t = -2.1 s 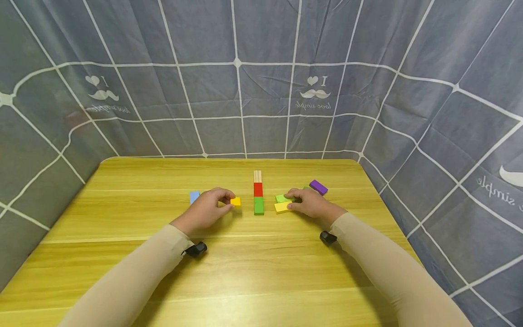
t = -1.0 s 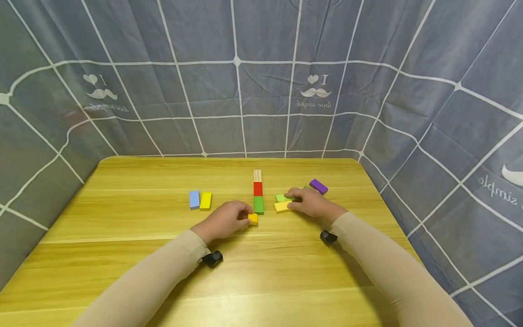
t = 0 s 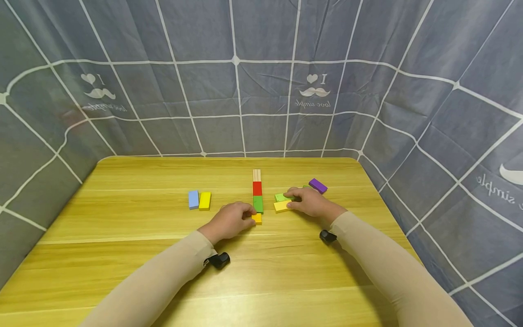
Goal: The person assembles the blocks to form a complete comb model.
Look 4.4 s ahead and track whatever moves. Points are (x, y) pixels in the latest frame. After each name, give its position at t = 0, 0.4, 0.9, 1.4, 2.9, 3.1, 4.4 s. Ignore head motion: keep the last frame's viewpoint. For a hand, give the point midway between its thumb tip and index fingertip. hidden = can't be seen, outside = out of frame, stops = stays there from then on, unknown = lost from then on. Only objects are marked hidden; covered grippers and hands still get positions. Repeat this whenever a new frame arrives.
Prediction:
left hand: (252, 220) (252, 220) (253, 220) (253, 219) (247, 211) (241, 206) (200, 190)

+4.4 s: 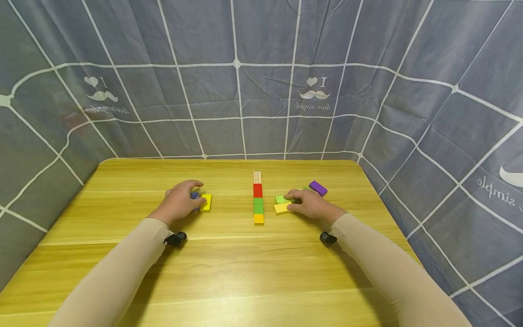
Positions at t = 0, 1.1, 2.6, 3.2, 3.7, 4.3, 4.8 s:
left hand: (200, 192) (202, 197) (202, 205) stops

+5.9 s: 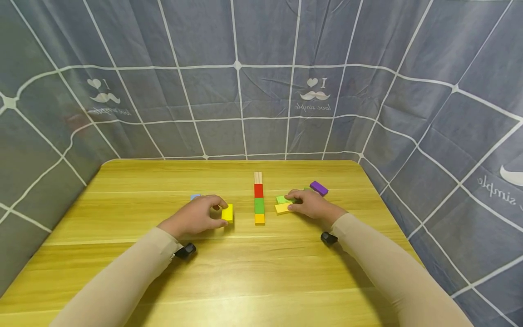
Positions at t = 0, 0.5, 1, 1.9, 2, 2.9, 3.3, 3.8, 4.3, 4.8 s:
bright yellow rectangular block: (227, 213) (238, 225) (249, 236) (256, 237) (256, 237) (259, 235) stops
left hand: (222, 216) (233, 228) (244, 239) (252, 242) (252, 242) (254, 238) stops

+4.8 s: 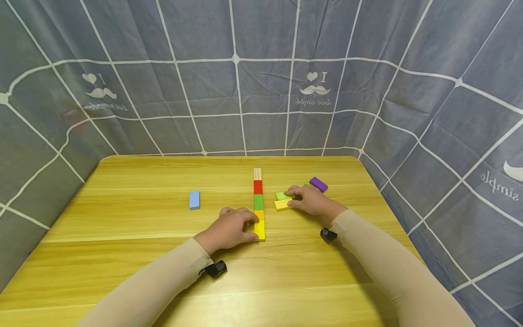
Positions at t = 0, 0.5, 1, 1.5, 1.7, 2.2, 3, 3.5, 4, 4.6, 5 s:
left hand: (255, 232) (255, 231) (255, 231) (254, 230) (251, 226) (233, 211) (202, 198) (195, 199) stops

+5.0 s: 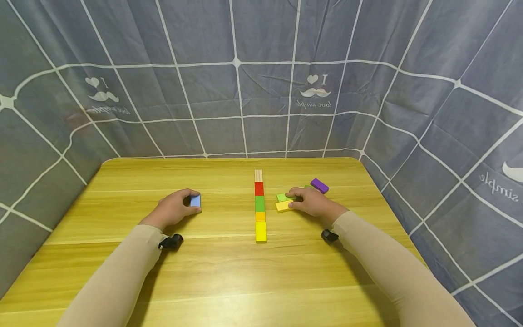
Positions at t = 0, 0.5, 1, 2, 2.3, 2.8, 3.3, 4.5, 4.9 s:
light blue rectangular block: (195, 201) (195, 201) (195, 201) (223, 219) (236, 233) (250, 251) (250, 256) (258, 254) (260, 254)
left hand: (196, 201) (196, 201) (196, 201) (222, 219) (235, 234) (248, 254) (250, 260) (255, 257) (257, 257)

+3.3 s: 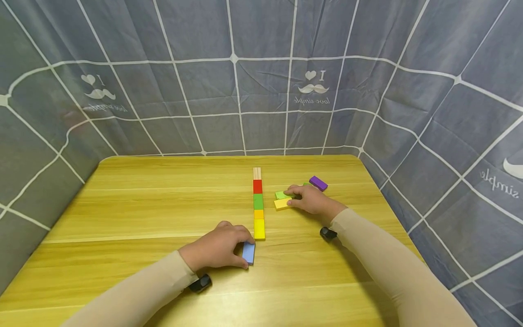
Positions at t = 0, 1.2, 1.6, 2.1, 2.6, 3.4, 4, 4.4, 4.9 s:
light blue rectangular block: (248, 253) (256, 252) (259, 252) stops
left hand: (248, 257) (254, 255) (256, 254) (258, 254) (258, 254) (259, 232) (259, 221) stops

